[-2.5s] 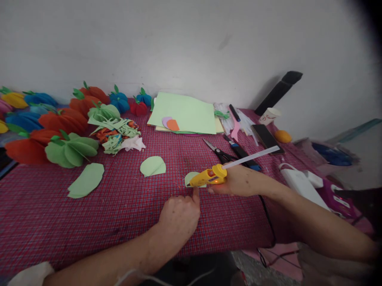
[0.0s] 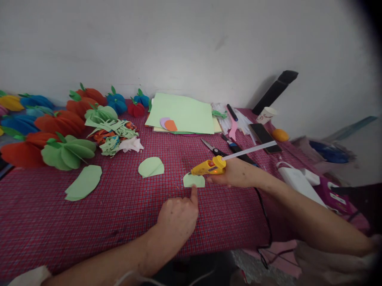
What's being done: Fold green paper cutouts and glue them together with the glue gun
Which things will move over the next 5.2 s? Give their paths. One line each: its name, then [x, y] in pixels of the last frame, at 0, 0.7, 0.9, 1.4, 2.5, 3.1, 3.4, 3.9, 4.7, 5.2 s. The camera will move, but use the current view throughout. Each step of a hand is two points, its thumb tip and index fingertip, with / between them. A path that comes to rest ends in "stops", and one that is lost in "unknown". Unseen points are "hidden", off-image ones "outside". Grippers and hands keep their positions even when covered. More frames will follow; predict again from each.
yellow hot glue gun: [211, 166] [208, 171] [209, 169] [218, 168] [226, 173] [220, 168] [215, 166] [208, 169] [233, 160] [228, 165]
right hand: [210, 179]/[199, 172] [209, 185]/[200, 177] [210, 181]/[201, 175] [218, 180]/[208, 172] [226, 185]/[219, 179] [220, 180]/[212, 175] [216, 178]/[204, 172] [210, 183]/[200, 176] [230, 175]/[225, 175] [224, 181]/[219, 177]

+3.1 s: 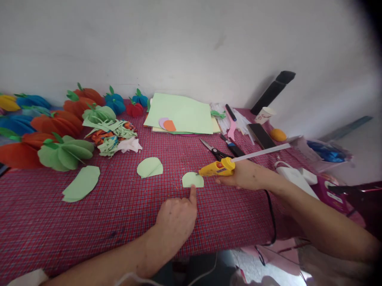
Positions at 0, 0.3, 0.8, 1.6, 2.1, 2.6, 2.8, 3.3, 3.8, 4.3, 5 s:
yellow hot glue gun: [218, 168] [214, 166] [207, 169] [231, 160] [227, 165] [216, 166] [215, 167] [217, 167] [224, 170] [225, 175] [226, 176]
right hand: [219, 180]/[210, 175] [214, 178]/[203, 172] [208, 183]/[199, 176] [229, 175]/[224, 175] [222, 181]/[218, 177] [214, 180]/[213, 178] [213, 179]/[209, 178] [216, 179]/[211, 177] [223, 184]/[219, 181] [224, 190]/[223, 188] [224, 190]/[222, 187]

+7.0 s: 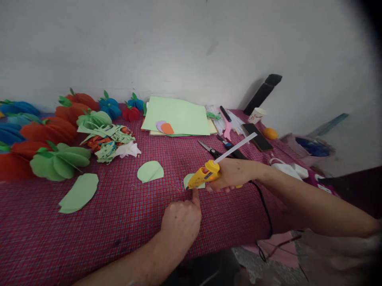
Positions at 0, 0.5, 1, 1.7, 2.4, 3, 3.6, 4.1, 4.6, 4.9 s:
yellow hot glue gun: [205, 174] [226, 153] [250, 154] [259, 164] [235, 159] stops
left hand: [190, 209]/[195, 189] [192, 208]/[195, 188] [190, 205]/[194, 183] [161, 190]/[158, 176] [140, 169]/[138, 162] [133, 163]/[134, 162] [139, 163]/[140, 165] [123, 157]/[132, 148] [120, 154]/[126, 146] [125, 156]/[132, 150]
right hand: [210, 191]/[212, 190] [222, 171]/[227, 174] [247, 167]/[245, 160] [263, 175]/[260, 168] [239, 170]/[237, 159] [200, 168]/[196, 172] [156, 165]/[155, 168] stops

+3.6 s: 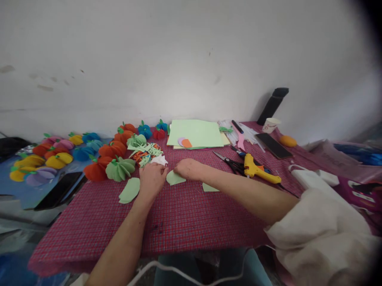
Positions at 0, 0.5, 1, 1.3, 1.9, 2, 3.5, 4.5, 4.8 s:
light green rounded paper cutout: [174, 177] [174, 176] [173, 176] [173, 175] [174, 164] [173, 166] [212, 175] [218, 169] [217, 170]
left hand: [169, 169]/[169, 170] [161, 163]/[165, 157] [159, 161]/[161, 156] [162, 162]/[165, 158] [160, 160]/[162, 155] [159, 160]/[161, 155] [209, 178]/[204, 184] [206, 171]/[202, 180] [200, 173]/[199, 167]
right hand: [181, 171]/[180, 174] [183, 174]/[183, 176] [182, 174]/[183, 177] [182, 173]/[182, 175] [183, 162]/[184, 164] [182, 165]/[183, 166] [216, 173]/[218, 179] [223, 167]/[223, 169] [222, 168]/[222, 169]

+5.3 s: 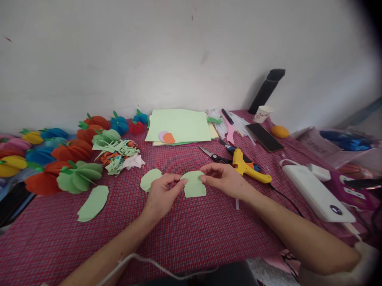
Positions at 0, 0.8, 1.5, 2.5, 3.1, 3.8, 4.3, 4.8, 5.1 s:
light green rounded paper cutout: [193, 180] [197, 187] [193, 180] [197, 181] [195, 186] stops
left hand: [186, 180]/[186, 182] [185, 189]/[190, 185] [185, 179]/[184, 186] [186, 178]/[186, 172] [181, 184]/[184, 177] [186, 198]/[190, 179] [188, 198]/[190, 181] [189, 197]/[191, 181] [189, 197]/[194, 182]
right hand: [201, 178]/[199, 175] [210, 179]/[201, 181] [201, 178]/[201, 182] [202, 175]/[204, 179] [201, 180]/[202, 183] stops

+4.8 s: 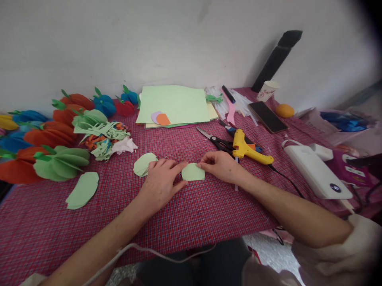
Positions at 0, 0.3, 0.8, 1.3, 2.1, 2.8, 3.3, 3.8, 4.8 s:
left hand: [186, 181]/[188, 164] [186, 181]/[191, 165] [197, 182]/[197, 172] [197, 182]/[196, 176] [183, 171]/[190, 166] [194, 181]/[195, 176] [196, 181]/[195, 178] stops
right hand: [199, 165]/[201, 168] [199, 165]/[201, 168] [199, 165]/[201, 169] [199, 165]/[201, 168] [205, 160]/[205, 161] [203, 181]/[200, 175] [206, 173]/[202, 171] [207, 179]/[202, 175] [204, 174]/[203, 175]

